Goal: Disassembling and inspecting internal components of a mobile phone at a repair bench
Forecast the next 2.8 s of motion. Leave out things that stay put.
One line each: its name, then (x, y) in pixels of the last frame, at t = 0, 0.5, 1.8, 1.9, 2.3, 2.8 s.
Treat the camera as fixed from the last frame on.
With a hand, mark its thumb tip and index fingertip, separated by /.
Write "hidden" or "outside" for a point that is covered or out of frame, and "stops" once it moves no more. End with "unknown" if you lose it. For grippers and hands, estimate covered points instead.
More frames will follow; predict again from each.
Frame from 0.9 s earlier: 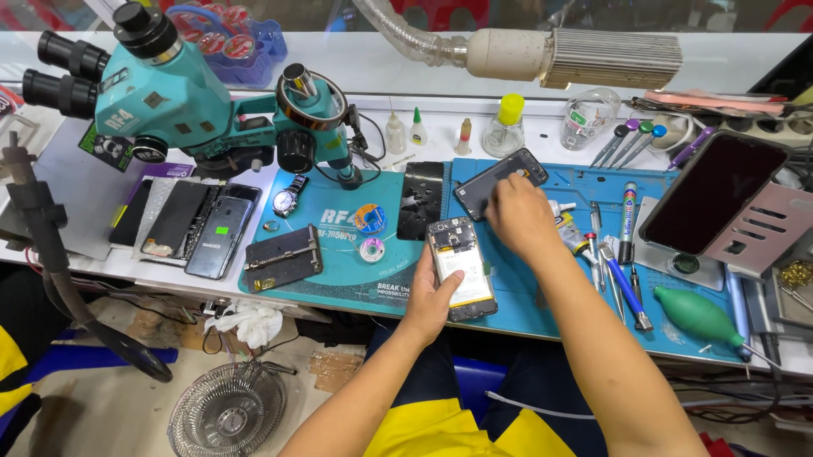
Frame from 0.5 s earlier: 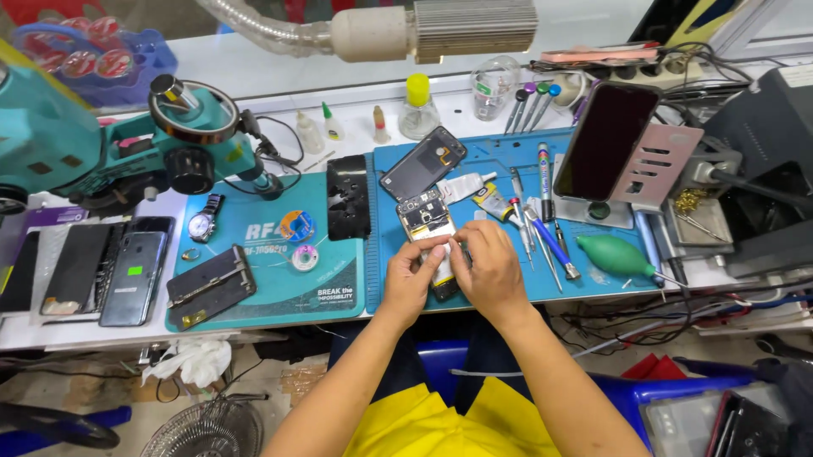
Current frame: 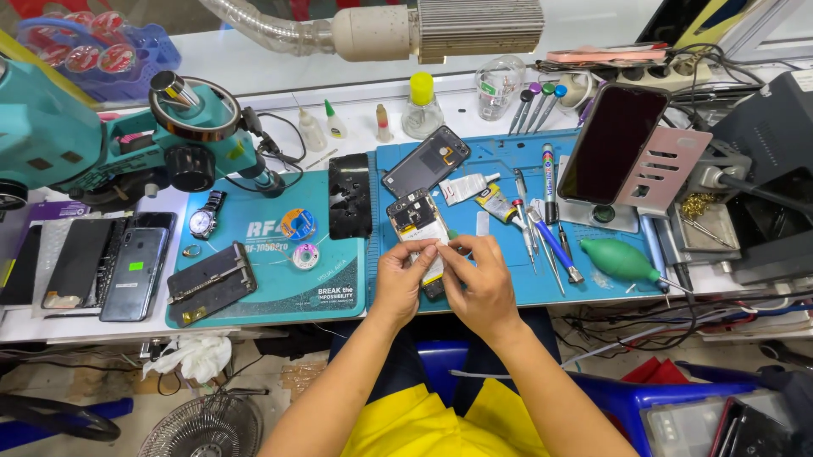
opened phone with exposed white battery: (423, 242) (439, 251) (390, 244) (389, 247) (387, 245) (378, 237)
left hand: (441, 248)/(440, 239) (440, 253)/(443, 254) (374, 240)/(375, 234) (373, 241)/(375, 235) (374, 240)/(374, 234) (382, 245)/(361, 228)
right hand: (446, 257)/(437, 248) (461, 260)/(475, 231) (453, 151)/(465, 144) (454, 152)/(463, 146) (460, 145)/(462, 137) (541, 194)/(536, 182)

